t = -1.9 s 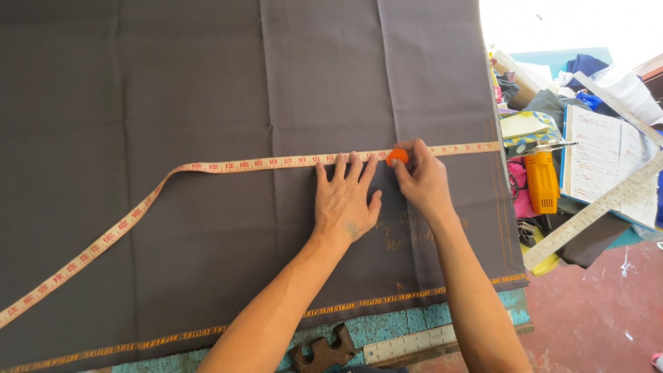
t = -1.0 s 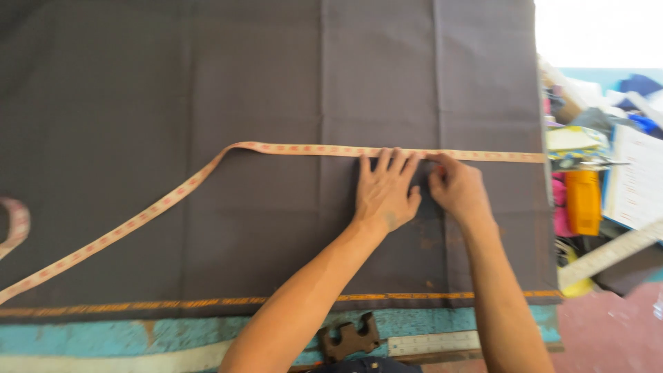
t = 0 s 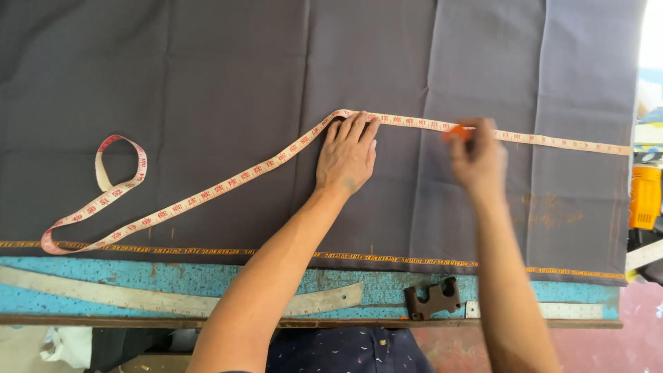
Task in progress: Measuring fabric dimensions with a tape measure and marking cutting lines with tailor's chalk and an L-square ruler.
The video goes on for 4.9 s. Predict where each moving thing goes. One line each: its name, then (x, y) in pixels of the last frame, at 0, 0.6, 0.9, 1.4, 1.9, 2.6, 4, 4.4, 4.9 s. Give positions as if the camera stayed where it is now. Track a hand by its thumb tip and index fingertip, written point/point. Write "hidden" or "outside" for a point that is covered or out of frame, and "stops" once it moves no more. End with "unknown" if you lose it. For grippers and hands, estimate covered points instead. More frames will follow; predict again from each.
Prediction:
cream and red tape measure: (316, 131) (312, 137) (312, 140) (286, 126) (292, 104) (208, 92) (183, 97) (175, 98) (180, 99)
orange tailor's chalk: (459, 134) (392, 124) (397, 139) (394, 139) (391, 138) hidden (215, 109) (195, 105) (200, 101)
left hand: (373, 142)/(376, 120) (371, 145)/(376, 123) (372, 150)/(377, 124) (326, 141)/(328, 118) (282, 111)/(286, 100) (211, 131)/(203, 93) (174, 102)/(167, 97) stops
right hand: (457, 138)/(462, 127) (387, 128)/(392, 116) (390, 140)/(389, 135) (387, 142)/(384, 133) (385, 143)/(384, 134) (384, 153)/(382, 131) (218, 112)/(219, 97) (195, 105)/(196, 94) (198, 100)/(200, 91)

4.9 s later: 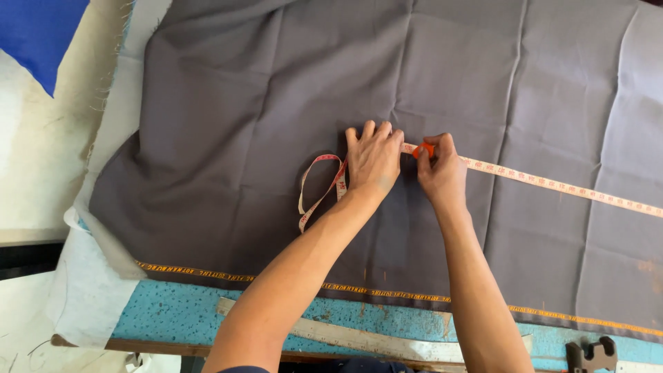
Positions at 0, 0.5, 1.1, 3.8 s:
cream and red tape measure: (407, 148) (389, 141) (388, 141) outside
orange tailor's chalk: (424, 151) (405, 144) (399, 153) hidden
left hand: (396, 148)/(396, 148) (383, 144)/(394, 139) (380, 147)/(393, 136) unknown
right hand: (424, 150)/(426, 142) (402, 151)/(407, 137) (392, 155)/(397, 149) outside

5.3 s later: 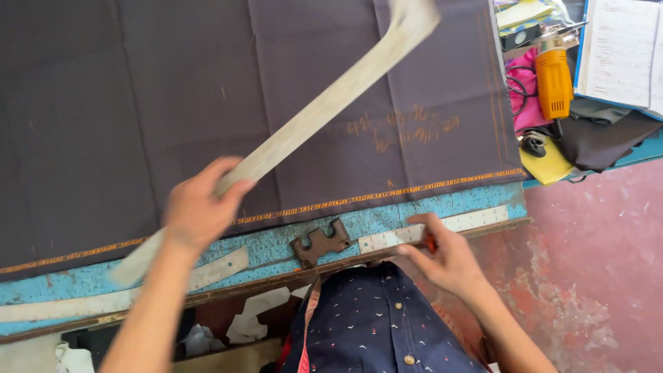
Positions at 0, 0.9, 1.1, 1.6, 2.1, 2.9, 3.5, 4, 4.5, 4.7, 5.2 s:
orange tailor's chalk: (429, 241) (454, 215) (448, 208) (407, 141) (381, 105) (407, 202) (396, 184) (399, 185) (446, 203) (451, 223) (440, 212)
metal L-square ruler: (311, 120) (279, 205) (285, 208) (284, 210) (293, 213) (292, 212) (298, 193) (297, 192) (277, 197) (293, 195) (265, 201)
left hand: (255, 183)/(246, 165) (373, 174)/(363, 108) (384, 175)/(372, 108) (385, 174)/(372, 106) (384, 173)/(371, 105) (379, 172)/(368, 105) (379, 179)/(369, 136) (380, 180)/(371, 136) (348, 172)/(339, 131) (309, 201)/(293, 173) (329, 179)/(320, 150)
right hand: (401, 251)/(408, 224) (454, 211)/(448, 210) (449, 206)/(444, 199) (411, 154)/(409, 128) (383, 118)/(381, 94) (410, 218)/(405, 211) (396, 184)/(393, 184) (410, 190)/(403, 188) (446, 206)/(440, 200) (452, 222)/(449, 213) (442, 213)/(440, 200)

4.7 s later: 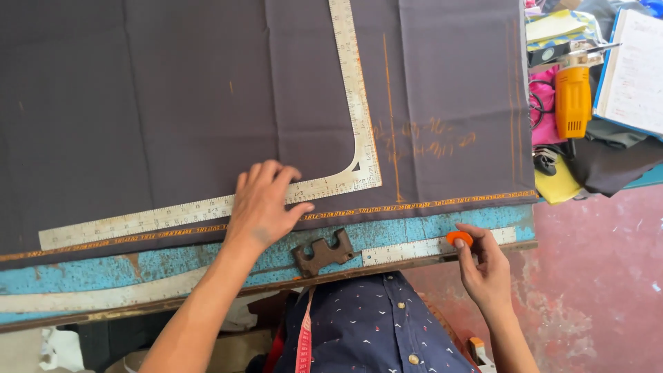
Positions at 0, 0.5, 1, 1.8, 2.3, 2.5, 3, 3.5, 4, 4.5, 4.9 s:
orange tailor's chalk: (459, 239) (448, 228) (448, 229) (453, 232) (451, 231) (450, 231) (452, 230) (446, 207) (441, 200) (446, 204) (446, 203)
metal L-square ruler: (295, 193) (263, 199) (263, 199) (274, 200) (289, 200) (290, 201) (289, 202) (315, 199) (318, 197) (296, 196) (309, 198)
left hand: (315, 207)/(300, 176) (337, 185)/(329, 155) (332, 198)/(323, 172) (373, 171)/(359, 110) (392, 184)/(385, 118) (392, 186)/(385, 119) (392, 185)/(385, 119) (389, 112)/(380, 59) (384, 107)/(374, 57) (362, 107)/(351, 55) (385, 117)/(373, 55)
right hand: (460, 239)/(457, 229) (451, 229)/(449, 216) (450, 232)/(449, 218) (453, 233)/(451, 220) (453, 234)/(451, 222) (453, 234)/(451, 222) (454, 232)/(453, 219) (447, 209)/(444, 198) (442, 202)/(438, 188) (448, 204)/(443, 194) (449, 202)/(443, 194)

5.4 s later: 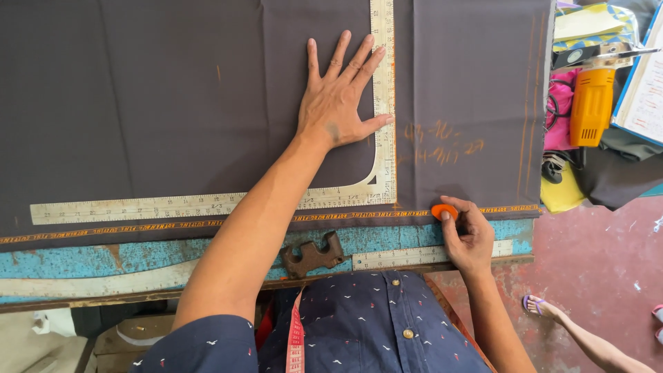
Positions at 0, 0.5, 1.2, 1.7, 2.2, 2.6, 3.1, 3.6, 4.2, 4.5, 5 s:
orange tailor's chalk: (444, 211) (445, 211) (444, 211) (430, 149) (409, 26) (406, 17) (407, 24) (407, 28) stops
metal L-square ruler: (309, 198) (305, 197) (307, 199) (309, 200) (311, 200) (322, 201) (331, 200) stops
right hand: (447, 211)/(443, 203) (447, 211)/(443, 202) (448, 209)/(444, 199) (429, 151)/(428, 146) (409, 30)/(411, 24) (406, 20)/(406, 15) (405, 25)/(408, 23) (404, 28)/(405, 29) stops

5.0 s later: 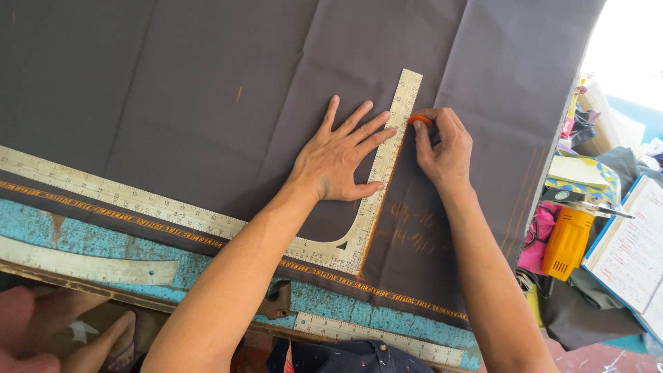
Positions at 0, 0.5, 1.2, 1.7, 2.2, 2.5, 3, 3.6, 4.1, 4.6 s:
orange tailor's chalk: (418, 120) (419, 120) (417, 121) (417, 125) (420, 122) (420, 121) (419, 121) (416, 276) outside outside
metal L-square ruler: (297, 249) (297, 248) (297, 247) (297, 251) (299, 251) (297, 248) (299, 250) (296, 248) (243, 237) (226, 232)
left hand: (381, 187)/(398, 127) (381, 187)/(398, 127) (380, 187)/(393, 129) (379, 190)/(394, 132) (380, 189)/(394, 130) (381, 187)/(396, 128) (380, 188)/(397, 128) (380, 187)/(396, 128) (349, 159)/(360, 124) (227, 233)/(223, 216)
right hand: (418, 120)/(416, 122) (418, 119)/(418, 123) (420, 124)/(415, 124) (423, 125)/(417, 126) (424, 125)/(418, 125) (422, 122)/(418, 122) (417, 120)/(418, 123) (452, 147)/(447, 146) outside/(414, 362) (351, 364)/outside

